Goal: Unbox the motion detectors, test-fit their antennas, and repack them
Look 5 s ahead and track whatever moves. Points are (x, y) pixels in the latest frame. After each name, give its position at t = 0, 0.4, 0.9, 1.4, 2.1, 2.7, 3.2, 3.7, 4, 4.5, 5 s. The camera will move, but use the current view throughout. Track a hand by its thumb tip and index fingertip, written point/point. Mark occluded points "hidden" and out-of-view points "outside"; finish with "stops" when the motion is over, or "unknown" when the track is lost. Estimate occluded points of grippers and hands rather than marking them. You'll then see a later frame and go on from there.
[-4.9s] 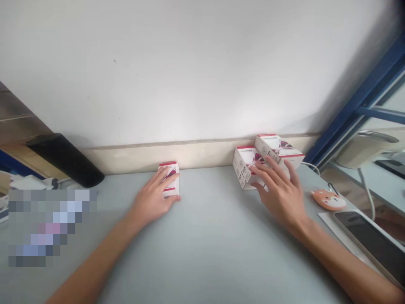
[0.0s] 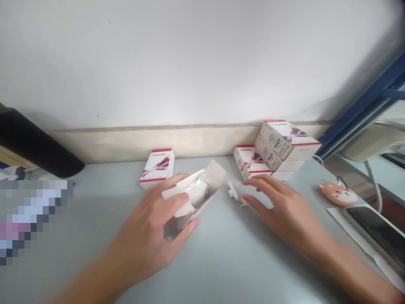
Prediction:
red and white detector box: (190, 198) (209, 221) (224, 221) (204, 167) (201, 175) stops
white motion detector with antenna: (197, 194) (227, 190) (270, 184) (323, 176) (255, 214) (229, 247) (226, 244) (206, 273) (195, 249) (199, 239) (201, 260)
clear plastic bag: (199, 191) (227, 188) (274, 184) (345, 178) (259, 212) (232, 244) (227, 253) (220, 130) (212, 141) (199, 158) (199, 158)
left hand: (184, 213)/(188, 207) (223, 244)/(215, 204) (218, 242)/(257, 244) (191, 178)/(231, 170) (209, 258)/(223, 255) (245, 275)/(231, 223) (200, 233)/(232, 236) (208, 279)/(227, 248) (195, 230)/(217, 244) (188, 225)/(217, 226) (189, 241)/(219, 237)
right hand: (250, 197)/(247, 189) (243, 219)/(234, 209) (257, 200)/(255, 204) outside/(382, 161) (281, 186)/(278, 191) (260, 218)/(255, 211) (249, 210)/(248, 220) (242, 99)/(233, 98) (217, 130)/(225, 137) (220, 208)/(213, 201) (221, 214)/(227, 223)

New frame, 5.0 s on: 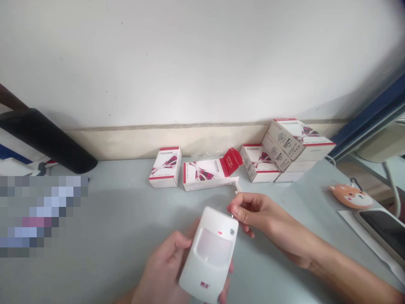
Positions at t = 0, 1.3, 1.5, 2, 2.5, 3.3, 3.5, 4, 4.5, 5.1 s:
white motion detector with antenna: (209, 255) (208, 256) (208, 256) (208, 256) (202, 249) (198, 246) (196, 246) (196, 245) (202, 241) (194, 222)
left hand: (197, 237)/(227, 234) (197, 237)/(220, 243) (198, 239)/(223, 245) (197, 234)/(220, 242) (191, 229)/(217, 234) (189, 229)/(212, 234) (188, 228)/(211, 233) (185, 228)/(210, 232) (192, 224)/(215, 227) (184, 215)/(207, 219)
right hand: (229, 212)/(234, 221) (345, 136)/(345, 150) (340, 137)/(341, 150) (344, 138)/(347, 151) (351, 129)/(349, 158) (338, 140)/(338, 158) (333, 140)/(335, 157) (335, 137)/(338, 144) (249, 191)/(258, 202) (247, 189)/(244, 191)

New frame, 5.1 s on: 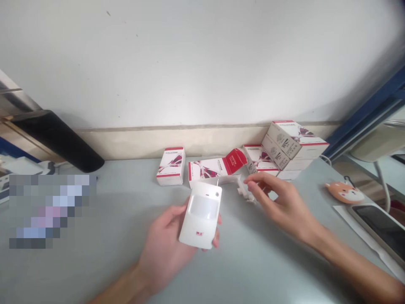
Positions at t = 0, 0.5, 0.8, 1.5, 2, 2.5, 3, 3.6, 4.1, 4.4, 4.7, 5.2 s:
white motion detector with antenna: (201, 215) (204, 215) (197, 210) (202, 220) (213, 243) (208, 229) (213, 233) (215, 228) (224, 210) (224, 203) stops
clear plastic bag: hidden hidden hidden (235, 169) (233, 175) (235, 177) (235, 176) (233, 175) (227, 181) (232, 183) (228, 185) (223, 195)
left hand: (192, 209)/(213, 212) (192, 207)/(214, 206) (186, 204)/(206, 201) (194, 212)/(216, 215) (200, 226)/(231, 236) (196, 216)/(226, 221) (195, 215)/(202, 191) (196, 211)/(210, 202) (211, 217)/(213, 201) (208, 214)/(209, 192) (207, 213)/(208, 191) (216, 228)/(215, 203)
right hand: (249, 185)/(246, 187) (239, 150)/(236, 147) (214, 151)/(214, 144) (252, 181)/(245, 183) (253, 187)/(250, 188) (253, 194)/(250, 195) (252, 199)/(248, 201) (247, 208)/(243, 206) (234, 218)/(232, 195) (230, 219)/(228, 199) (230, 218)/(226, 206) (230, 223)/(227, 215)

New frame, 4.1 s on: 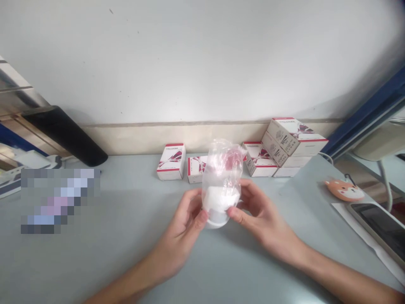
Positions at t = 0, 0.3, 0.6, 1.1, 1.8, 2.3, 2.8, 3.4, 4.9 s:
white motion detector with antenna: (220, 203) (220, 197) (219, 196) (219, 198) (219, 205) (202, 197) (198, 192) (211, 193) (212, 193)
clear plastic bag: (223, 176) (228, 177) (224, 179) (220, 190) (219, 200) (206, 200) (205, 195) (216, 193) (212, 192)
left hand: (207, 209)/(209, 194) (204, 206)/(206, 187) (203, 205)/(205, 185) (212, 220)/(212, 197) (219, 225)/(211, 197) (200, 195)/(205, 190) (194, 195)/(199, 181) (205, 203)/(184, 170) (201, 205)/(213, 193)
right hand: (228, 210)/(228, 189) (225, 211)/(224, 193) (225, 211)/(222, 199) (226, 217)/(223, 210) (221, 228)/(221, 212) (230, 210)/(226, 214) (238, 202)/(225, 186) (238, 193)/(239, 198) (240, 190)/(240, 202)

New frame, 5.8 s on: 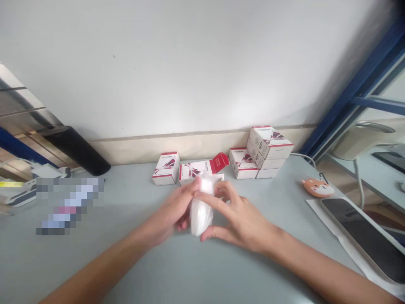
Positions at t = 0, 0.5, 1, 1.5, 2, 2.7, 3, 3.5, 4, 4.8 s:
red and white detector box: (199, 171) (201, 168) (203, 165) (198, 252) (188, 241) (189, 241) (188, 237) (189, 232) (200, 230) (199, 200)
white motion detector with antenna: (201, 208) (226, 174) (258, 147) (222, 184) (213, 188) (214, 187) (211, 186) (204, 190) (215, 216) (198, 201)
clear plastic bag: (201, 207) (226, 174) (258, 147) (221, 183) (213, 187) (215, 188) (212, 186) (206, 187) (215, 214) (198, 198)
left hand: (200, 179)/(203, 205) (225, 156)/(219, 173) (211, 165)/(205, 153) (199, 198)/(221, 232) (198, 202)/(215, 255) (195, 198)/(211, 245) (191, 193)/(213, 225) (188, 192)/(209, 218) (191, 205)/(211, 202) (191, 209)/(187, 198)
right hand: (203, 236)/(197, 194) (223, 196)/(212, 174) (243, 165)/(249, 145) (221, 215)/(219, 184) (225, 214)/(220, 183) (222, 202)/(226, 159) (220, 205)/(222, 172) (226, 197)/(209, 185) (222, 220)/(203, 203) (222, 207)/(212, 194)

